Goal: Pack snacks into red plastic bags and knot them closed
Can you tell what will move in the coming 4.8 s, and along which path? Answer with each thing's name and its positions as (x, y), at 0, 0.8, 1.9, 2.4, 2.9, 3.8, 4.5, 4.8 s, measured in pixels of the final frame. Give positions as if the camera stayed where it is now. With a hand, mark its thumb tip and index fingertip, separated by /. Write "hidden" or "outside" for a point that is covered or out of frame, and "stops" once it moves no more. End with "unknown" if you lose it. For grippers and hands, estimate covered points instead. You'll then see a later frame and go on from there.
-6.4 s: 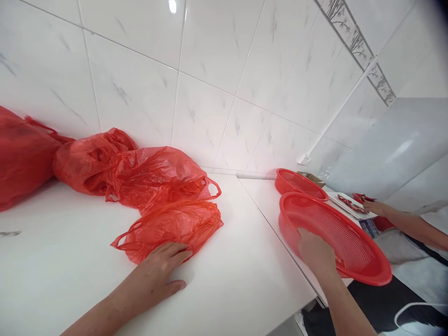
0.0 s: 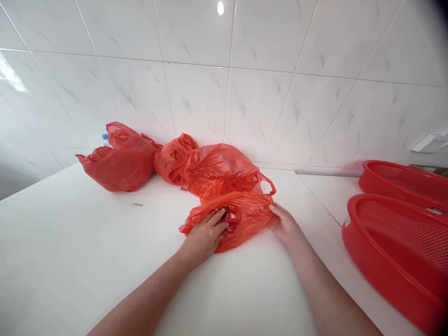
left hand: (220, 233)/(229, 226) (213, 224)/(220, 222) (228, 244)/(234, 229) (220, 225)/(225, 221) (200, 211)/(199, 192) (195, 207)/(198, 198) stops
right hand: (269, 206)/(266, 202) (272, 204)/(268, 203) (270, 208)/(269, 204) (271, 212)/(272, 204) (272, 209)/(272, 204) (239, 213)/(236, 214) (252, 208)/(248, 212) (252, 210)/(249, 211)

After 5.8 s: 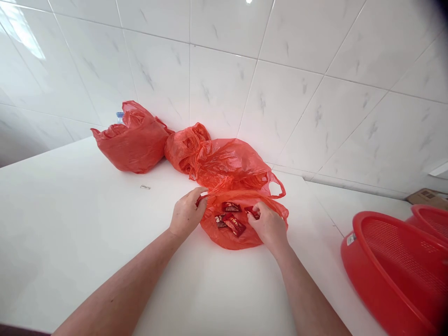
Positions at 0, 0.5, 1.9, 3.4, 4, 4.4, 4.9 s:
small red plastic bag with snacks: (242, 219) (242, 218) (243, 219) (242, 223) (249, 209) (254, 206) (244, 219)
handful of red snack packets: (242, 219) (238, 216) (233, 213) (247, 219) hidden hidden hidden
left hand: (203, 198)/(207, 190) (202, 199)/(207, 190) (204, 199)/(208, 191) (210, 202)/(209, 189) (209, 184)/(209, 173) (210, 179)/(222, 165) (219, 160)/(213, 164)
right hand: (252, 215)/(256, 215) (232, 223)/(238, 219) (242, 210)/(235, 205) (279, 205)/(283, 199) (294, 209)/(296, 213) (306, 208)/(300, 203) (307, 173)/(302, 179)

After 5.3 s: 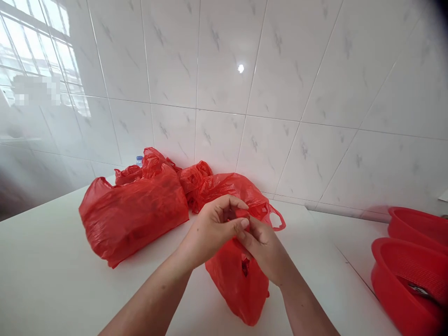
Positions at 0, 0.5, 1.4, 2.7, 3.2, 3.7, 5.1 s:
full knotted red plastic bag: (134, 215) (134, 215) (134, 215) (134, 215) (139, 215) (154, 220) (302, 198)
left hand: (247, 219)/(246, 210) (241, 230)/(249, 238) (233, 231)/(233, 238) (238, 255)/(247, 241) (110, 206)/(89, 208) (125, 212)/(121, 208) (279, 193)/(275, 186)
right hand: (239, 225)/(238, 232) (252, 213)/(252, 239) (245, 231)/(245, 237) (242, 238)/(238, 236) (241, 240)/(236, 240) (242, 242)/(236, 242) (246, 234)/(243, 237)

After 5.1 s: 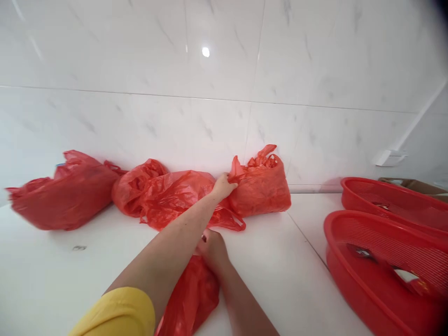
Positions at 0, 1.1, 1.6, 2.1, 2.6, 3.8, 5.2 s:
small red plastic bag with snacks: (190, 294) (174, 310) (167, 323) (44, 264) outside stops
full knotted red plastic bag: (259, 187) (247, 192) stops
large loose red plastic bag: (178, 196) (178, 196) (178, 196) (178, 196) (175, 215) (179, 222) (168, 220)
left hand: (237, 185)/(234, 177) outside/(171, 278) (144, 318)/(137, 319) (33, 268)/(24, 280) (92, 260)/(73, 244) (150, 245)/(162, 224) (188, 269)/(196, 241)
right hand: (200, 239)/(197, 244) (191, 247)/(193, 241) (168, 268)/(169, 272) (196, 241)/(200, 227) (185, 251)/(189, 242) (193, 253)/(191, 254) (182, 314)/(184, 281)

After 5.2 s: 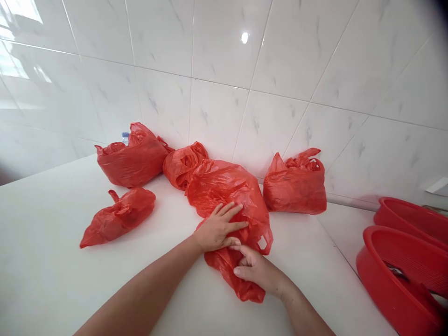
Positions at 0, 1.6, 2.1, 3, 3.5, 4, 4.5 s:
large loose red plastic bag: (227, 196) (225, 185) stops
empty red plastic bag: (234, 273) (224, 237) (234, 252) (228, 244) (243, 266) (237, 226) (245, 237)
left hand: (239, 239)/(244, 219) (199, 215)/(196, 220) (220, 229)/(218, 234) (215, 226)/(207, 230) (214, 232)/(235, 252) (212, 219)/(212, 216) (202, 206)/(202, 218)
right hand: (236, 270)/(230, 248) (277, 235)/(277, 226) (244, 245)/(240, 231) (257, 236)/(264, 246) (241, 248)/(243, 251) (260, 233)/(265, 239) (282, 225)/(282, 226)

